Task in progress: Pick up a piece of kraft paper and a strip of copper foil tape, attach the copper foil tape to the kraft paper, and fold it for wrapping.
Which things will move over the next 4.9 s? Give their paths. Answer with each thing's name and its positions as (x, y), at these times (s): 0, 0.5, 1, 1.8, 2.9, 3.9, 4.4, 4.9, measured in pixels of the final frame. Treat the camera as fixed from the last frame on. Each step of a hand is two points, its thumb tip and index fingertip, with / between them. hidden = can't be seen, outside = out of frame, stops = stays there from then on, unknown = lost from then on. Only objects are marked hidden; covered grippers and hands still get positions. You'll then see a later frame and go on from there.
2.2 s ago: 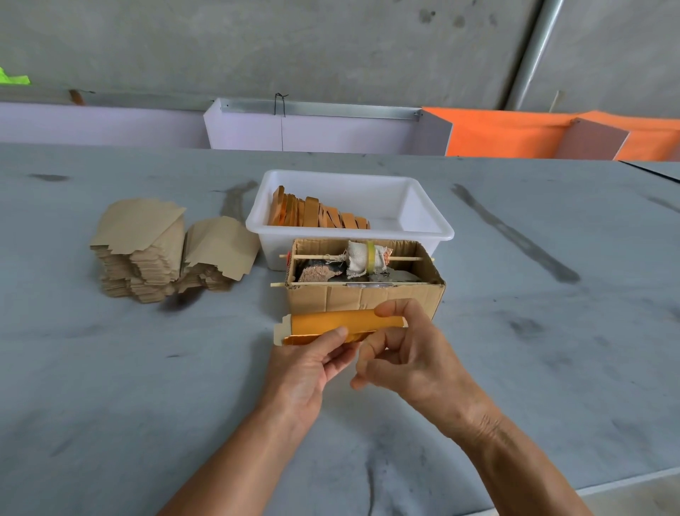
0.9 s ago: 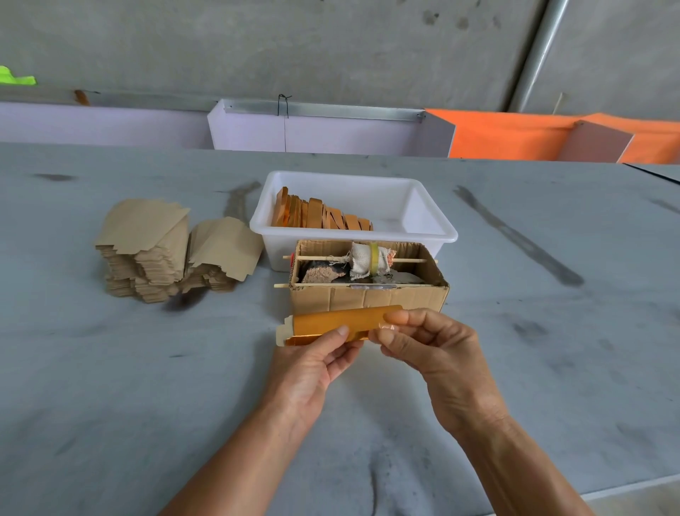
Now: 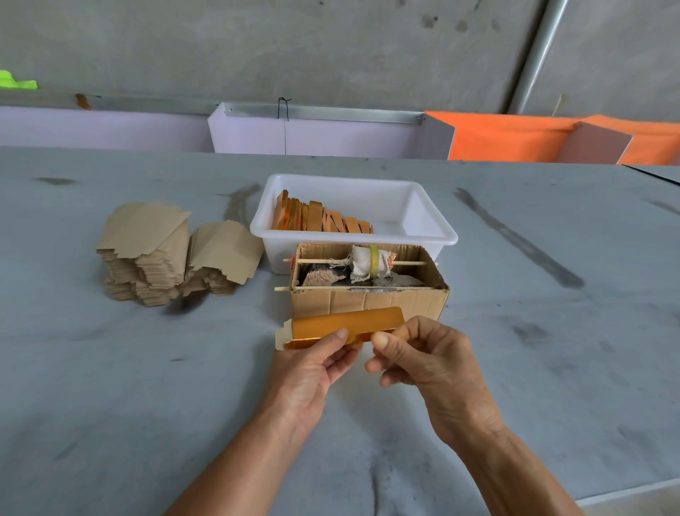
folded copper foil paper sleeve: (341, 327) (341, 326) (341, 327) (341, 328) (342, 328) (338, 292) (327, 287) (342, 296)
left hand: (347, 335)/(342, 323) (349, 335)/(338, 319) (349, 336)/(342, 325) (347, 335)/(343, 325) (350, 335)/(344, 328) (345, 297)/(333, 283) (330, 292)/(320, 280) (343, 303)/(339, 291)
right hand: (371, 342)/(382, 350) (408, 313)/(423, 363) (394, 348)/(383, 332) (434, 365)/(414, 359) (505, 387)/(504, 380) (468, 257)/(475, 275) (398, 272)/(402, 272) (383, 266)/(385, 271)

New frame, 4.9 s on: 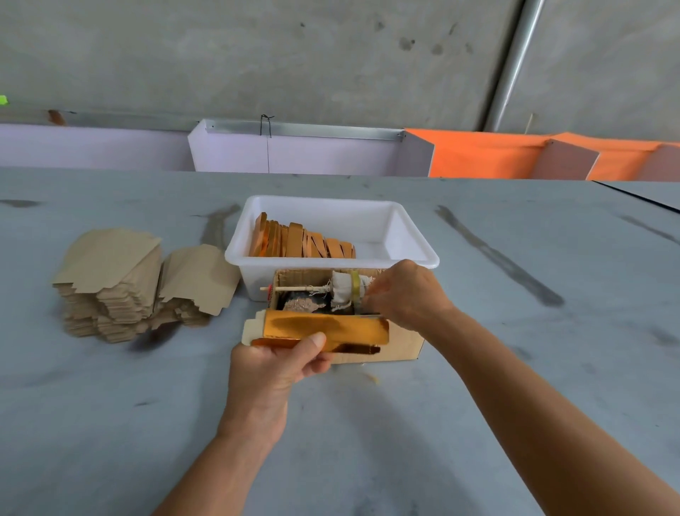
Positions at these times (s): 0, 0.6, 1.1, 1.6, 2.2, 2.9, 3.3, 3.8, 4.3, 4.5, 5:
folded copper foil paper sleeve: (321, 331) (330, 345) (335, 346) (334, 346) (335, 344) (330, 351) (324, 353) (325, 351) (326, 351) (325, 350) (323, 356)
left hand: (322, 338)/(317, 325) (330, 349)/(324, 342) (336, 351)/(327, 341) (339, 350)/(333, 343) (338, 350)/(331, 344) (335, 357)/(328, 353) (324, 360)/(319, 356) (333, 359)/(330, 355) (333, 356)/(331, 357) (331, 355)/(331, 359) (337, 361)/(326, 358)
right hand: (365, 293)/(367, 297) (353, 306)/(372, 301) (347, 304)/(367, 289) (356, 307)/(368, 291) (351, 312)/(373, 294) (354, 344)/(373, 339) (363, 346)/(377, 345) (334, 371)/(353, 372) (326, 372)/(332, 366) (327, 371)/(334, 362) (325, 378)/(333, 369)

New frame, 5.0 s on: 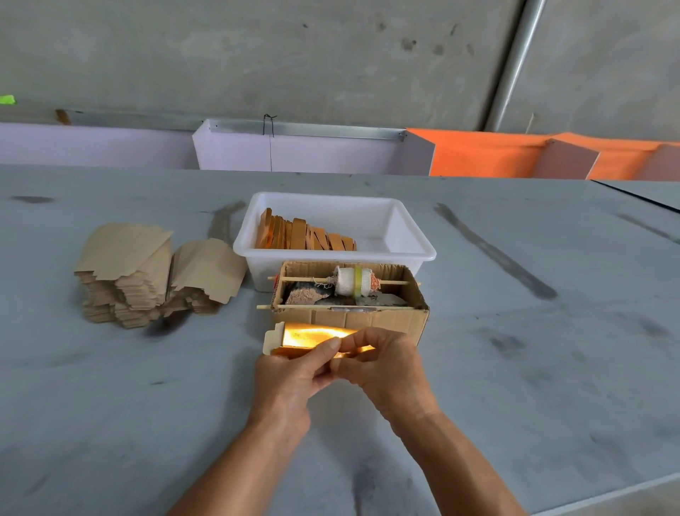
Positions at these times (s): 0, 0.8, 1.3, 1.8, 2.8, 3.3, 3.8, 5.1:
folded copper foil paper sleeve: (326, 339) (331, 326) (343, 332) (346, 336) (348, 330) (316, 233) (300, 214) (288, 225)
left hand: (339, 345)/(328, 342) (336, 320)/(320, 320) (350, 331)/(330, 330) (352, 343)/(343, 340) (312, 323)/(321, 326) (289, 247)/(285, 242) (291, 229)/(292, 222) (297, 246)/(297, 254)
right hand: (328, 360)/(335, 351) (338, 348)/(341, 342) (346, 350)/(345, 349) (350, 344)/(361, 346) (389, 320)/(386, 334) (336, 226)/(338, 232) (303, 225)/(302, 224) (294, 221)/(277, 219)

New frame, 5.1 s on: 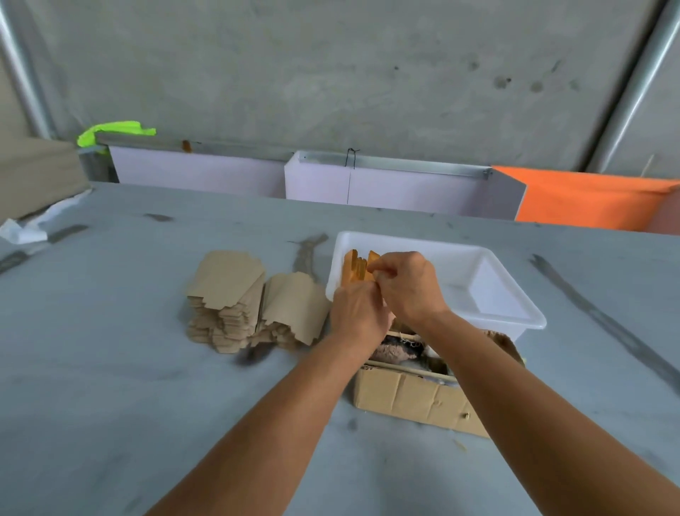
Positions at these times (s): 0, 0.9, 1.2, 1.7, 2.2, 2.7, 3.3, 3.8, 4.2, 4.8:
kraft paper blank with copper foil face: (294, 302) (293, 295) (294, 297) (324, 307) (403, 383) (430, 452) (429, 471) (428, 472) (436, 476) (435, 477)
left hand: (383, 295)/(382, 303) (253, 337)/(262, 317) (248, 345)/(259, 324) (289, 302)/(241, 267) (363, 353)/(372, 353) (390, 472)/(390, 474) (396, 483)/(386, 486) (392, 487)/(382, 484) outside outside
right hand: (384, 271)/(367, 266) (289, 320)/(284, 323) (283, 326)/(291, 326) (348, 288)/(350, 300) (438, 366)/(437, 356) (473, 490)/(474, 499) (475, 506)/(476, 510) (478, 508)/(476, 513) outside outside

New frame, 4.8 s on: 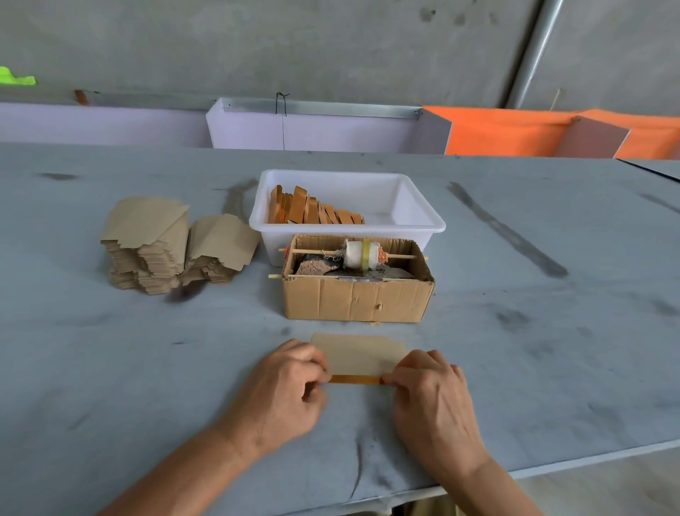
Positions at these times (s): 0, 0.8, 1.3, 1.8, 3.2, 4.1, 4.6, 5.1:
kraft paper blank with copper foil face: (359, 357) (345, 366) (344, 371) (344, 376) (355, 374) (368, 358) (368, 358) (360, 358)
left hand: (314, 388)/(327, 391) (331, 352)/(327, 336) (324, 345)/(331, 338) (309, 363)/(320, 368) (339, 342)/(331, 338) (389, 273)/(400, 264) (376, 326)/(394, 289) (356, 373)/(367, 319)
right hand: (409, 394)/(385, 397) (376, 339)/(368, 319) (374, 332)/(359, 329) (393, 374)/(377, 375) (385, 406)/(376, 397) (382, 294)/(398, 320) (350, 350)/(341, 323) (368, 352)/(359, 323)

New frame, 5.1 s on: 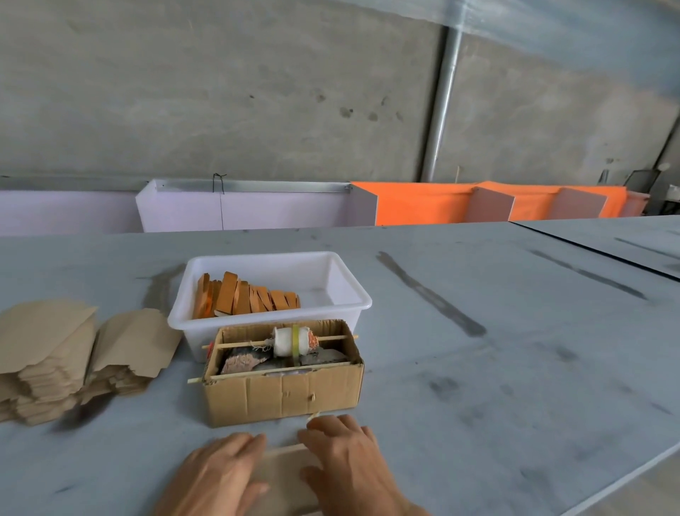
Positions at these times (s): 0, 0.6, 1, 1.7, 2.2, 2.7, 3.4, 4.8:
kraft paper blank with copper foil face: (285, 479) (271, 504) (271, 501) (278, 511) (271, 491) (261, 410) (271, 390) (266, 387)
left hand: (290, 491)/(299, 420) (230, 513)/outside outside outside/(251, 499) outside/(242, 513) (233, 398)/(236, 396) (251, 385)/(252, 390) (251, 387)/(244, 374)
right hand: (302, 460)/(292, 425) (326, 487)/(309, 493) (331, 484)/(305, 499) outside/(314, 515) (320, 494)/(318, 486) (313, 393)/(329, 361) (311, 385)/(307, 392) (316, 373)/(335, 353)

